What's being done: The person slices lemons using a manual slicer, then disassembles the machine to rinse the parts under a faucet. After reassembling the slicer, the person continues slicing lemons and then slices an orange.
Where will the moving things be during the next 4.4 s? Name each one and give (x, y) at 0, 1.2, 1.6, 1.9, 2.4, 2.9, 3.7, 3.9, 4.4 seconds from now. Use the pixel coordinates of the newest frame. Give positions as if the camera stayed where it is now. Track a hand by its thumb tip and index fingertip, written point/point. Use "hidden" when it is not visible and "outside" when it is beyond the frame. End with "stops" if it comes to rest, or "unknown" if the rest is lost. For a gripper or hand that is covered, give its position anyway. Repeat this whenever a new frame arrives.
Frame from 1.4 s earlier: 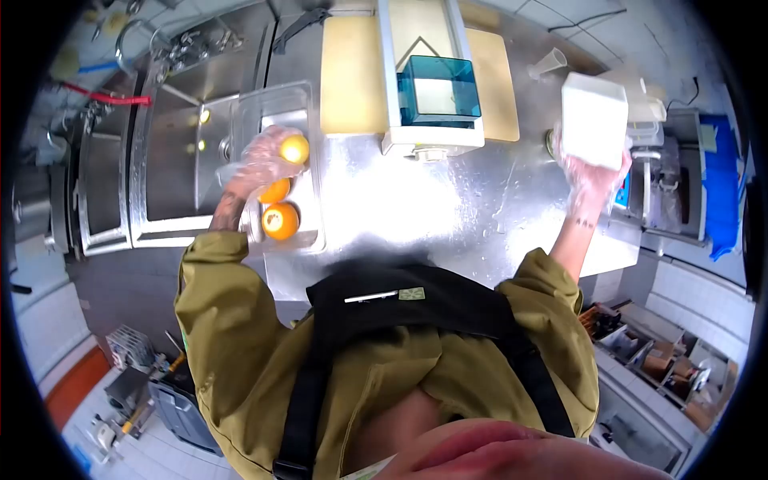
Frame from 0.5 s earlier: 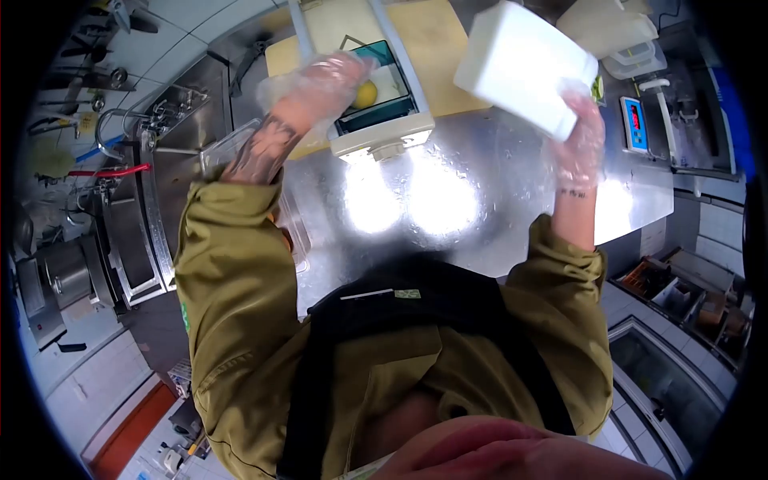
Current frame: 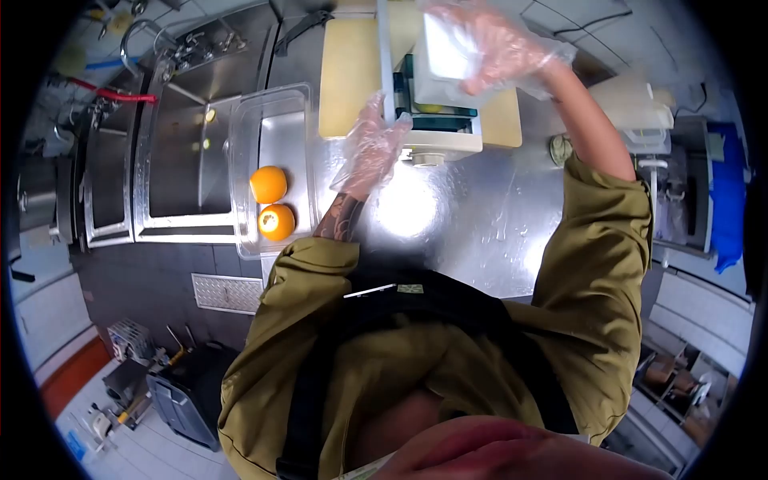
white manual slicer: (426, 86) (434, 69) (432, 66) (425, 61) (418, 72) (425, 72) (414, 67) (421, 62) (422, 72)
teal slicer carriage: (432, 106) (420, 34) (419, 31) (423, 12) (417, 78) (414, 34) (419, 66) (419, 16) (422, 66)
white pusher block: (449, 60) (420, 9) (416, 9) outside (414, 47) (406, 12) (416, 35) outside (423, 38)
left hand: (401, 118)/(381, 95) (397, 109)/(378, 92) (394, 107)/(378, 86) (391, 106)/(375, 84) (382, 100)/(368, 81) (390, 109)/(381, 88) (382, 102)/(372, 84) stops
right hand: (460, 72)/(426, 7) (406, 2)/outside outside outside (404, 69)/(425, 33) outside (408, 38)/(423, 13) outside (412, 42)/(428, 13)

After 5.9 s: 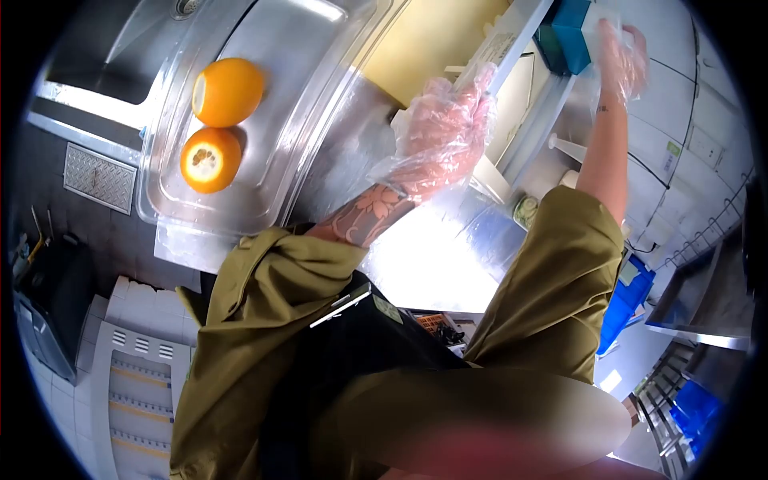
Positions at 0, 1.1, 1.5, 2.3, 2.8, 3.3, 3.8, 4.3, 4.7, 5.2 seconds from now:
white manual slicer: (522, 78) (481, 39) (482, 41) (510, 64) (495, 52) (505, 50) (509, 59) (521, 62) (529, 85) (524, 85)
teal slicer carriage: (564, 38) (578, 40) (541, 94) (529, 98) (552, 58) (565, 32) (545, 72) (523, 104) (560, 34) (546, 58)
white pusher block: (600, 34) (611, 39) (586, 106) (573, 114) (595, 55) (603, 30) (588, 72) (563, 114) (596, 34) (588, 56)
left hand: (488, 116)/(480, 76) (486, 112)/(479, 58) (484, 110)/(477, 54) (488, 113)/(487, 68) (489, 117)/(483, 66) (481, 110)/(489, 65) (481, 111)/(492, 66) (483, 110)/(489, 68) stops
right hand: (602, 20)/(625, 29) (608, 35)/(628, 44) (578, 97)/(605, 98) (564, 104)/(599, 101) (586, 56)/(610, 60) (596, 21)/(617, 29) (591, 66)/(610, 68) (557, 107)/(590, 101) (603, 25)/(620, 31) (577, 54)/(600, 55)

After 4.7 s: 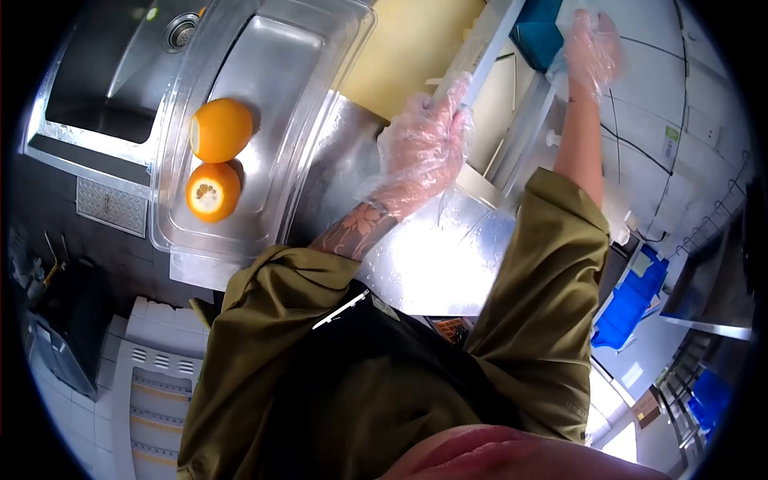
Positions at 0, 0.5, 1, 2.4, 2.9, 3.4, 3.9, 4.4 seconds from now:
teal slicer carriage: (538, 30) (521, 59) (495, 110) (537, 26) (508, 85) (514, 71) (536, 25) (523, 63)
white pusher block: (574, 24) (565, 50) (538, 111) (570, 19) (549, 78) (553, 67) (568, 21) (558, 58)
right hand: (579, 14)/(599, 17) (552, 50)/(577, 46) (525, 107)/(560, 95) (554, 12)/(585, 13) (555, 83)/(566, 76) (560, 68)/(571, 65) (569, 23)/(583, 20) (544, 91)/(565, 30)

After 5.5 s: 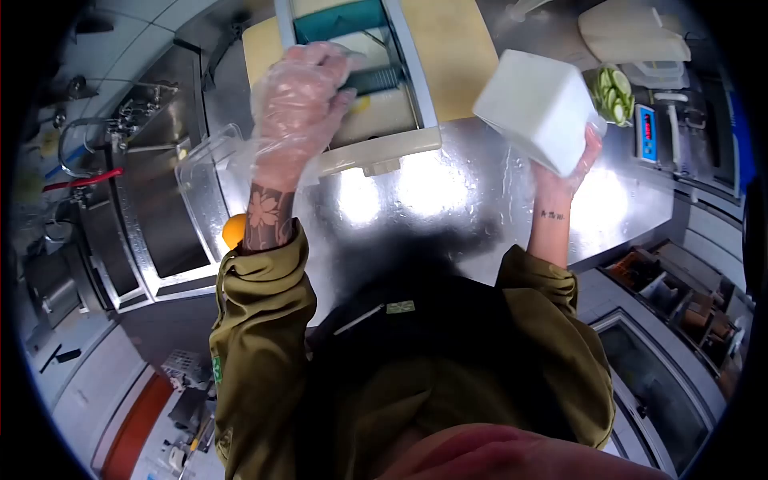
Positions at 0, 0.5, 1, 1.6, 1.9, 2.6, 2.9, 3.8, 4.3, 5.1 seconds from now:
white manual slicer: (360, 72) (360, 72) (360, 72) (360, 72) (360, 72) (360, 72) (360, 72) (296, 149) (277, 146) (280, 152)
teal slicer carriage: (354, 46) (354, 46) (354, 46) (354, 46) (354, 46) (354, 46) (322, 67) (242, 138) (244, 162) (256, 158)
white pusher block: (536, 108) (452, 43) (464, 53) (465, 79) (468, 76) (466, 77) (468, 77) (488, 91) stops
yellow lemon: hidden (355, 100) (387, 125) (382, 128) (406, 94) (460, 28) (451, 35) stops
pile of lemon slices: hidden hidden hidden hidden hidden hidden hidden (380, 19) (330, 12) (419, 26)
left hand: (353, 96)/(359, 66) (348, 108)/(358, 86) (377, 125)/(384, 110) (377, 133)/(400, 124) (369, 132)/(399, 126) (451, 29)/(461, 25) outside (230, 199)/(232, 194) (235, 231)/(232, 219) (250, 228)/(243, 219)
right hand: (592, 125)/(567, 96) (441, 52)/(482, 21) (456, 63)/(504, 36) (462, 96)/(508, 56) (468, 87)/(512, 58) (464, 90)/(508, 52) (460, 84)/(506, 50) (380, 146)/(381, 118) (322, 48)/(315, 17) (418, 42)/(409, 29)

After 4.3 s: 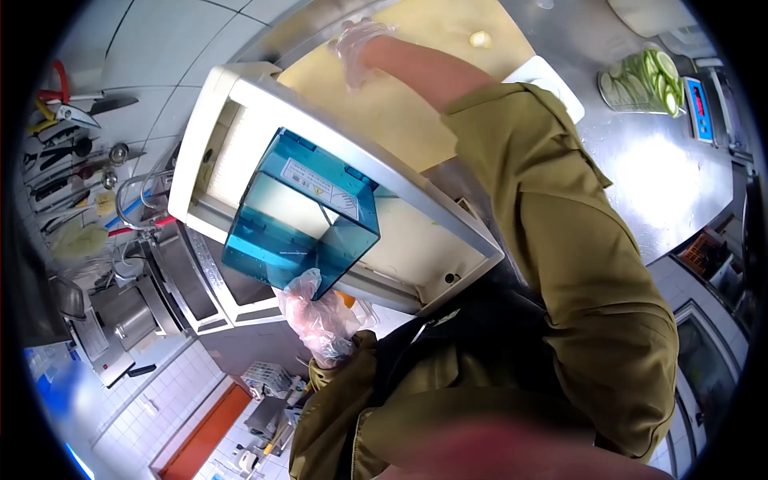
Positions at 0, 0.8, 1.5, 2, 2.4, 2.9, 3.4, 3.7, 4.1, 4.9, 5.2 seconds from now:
white manual slicer: (330, 198) (334, 199) (396, 230) (263, 409) (210, 355) (203, 286) (213, 264) (208, 263) (215, 252) (207, 231) (201, 235)
teal slicer carriage: (302, 214) (307, 209) (368, 228) (222, 450) (174, 381) (166, 286) (179, 251) (182, 248) (192, 231) (190, 229) (184, 237)
pile of lemon slices: (350, 46) (446, 40) (458, 36) stops
chrome faucet: hidden hidden hidden hidden (156, 338) (157, 190) (145, 228) stops
left hand: (301, 288)/(297, 275) (316, 279)/(309, 269) (361, 308)/(306, 271) (224, 416)/(225, 409) (183, 381)/(184, 376) (178, 295)/(180, 291) (184, 266)/(190, 256) (187, 266)/(190, 262) (197, 249)/(202, 248) (194, 250)/(187, 233) (193, 255)/(185, 240)
right hand: (356, 82)/(339, 50) (451, 56)/(438, 42) (477, 232)/(476, 201) (265, 430)/(243, 410) (181, 349)/(178, 327) (179, 177)/(188, 166) (187, 255)/(211, 224) (186, 255)/(207, 240) (182, 253)/(216, 230) (201, 222)/(215, 210) (193, 230)/(208, 208)

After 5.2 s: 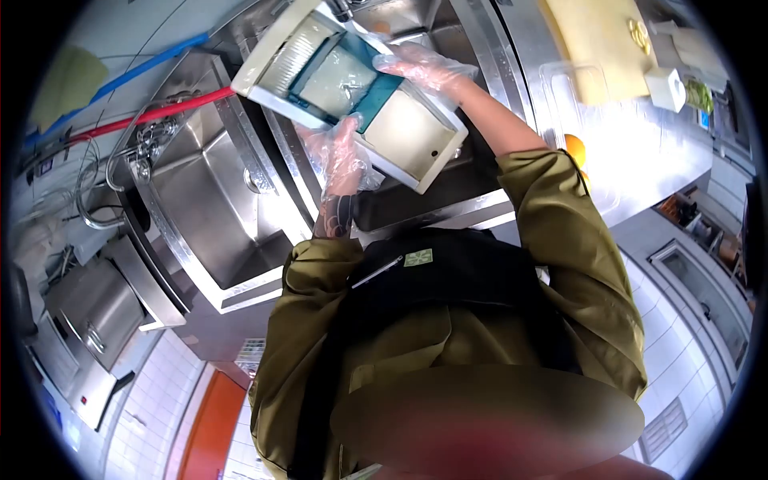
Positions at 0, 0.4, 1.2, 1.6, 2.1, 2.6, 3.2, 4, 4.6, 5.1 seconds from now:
white manual slicer: (354, 94) (333, 92) (308, 79) (358, 77) (362, 83) (354, 92) (391, 86) (403, 117) (417, 118) (402, 125)
teal slicer carriage: (346, 82) (311, 89) (270, 92) (333, 71) (366, 65) (365, 93) (428, 92) (366, 141) hidden hidden
left hand: (353, 119)/(311, 100) (324, 127)/(295, 109) (336, 111)/(325, 110) (358, 94)/(331, 96) (386, 95)/(320, 104) (412, 99)/(335, 99) (419, 113)/(373, 69) (382, 156)/(399, 147) (400, 123)/(420, 120) (347, 107)/(376, 95)
right hand: (373, 71)/(378, 56) (364, 69)/(364, 38) (410, 63)/(419, 57) (447, 89)/(457, 98) (431, 71)/(426, 61) (334, 29)/(328, 37) (425, 50)/(462, 38) (428, 53)/(451, 65) (459, 140)/(458, 132) (497, 185)/(502, 174)

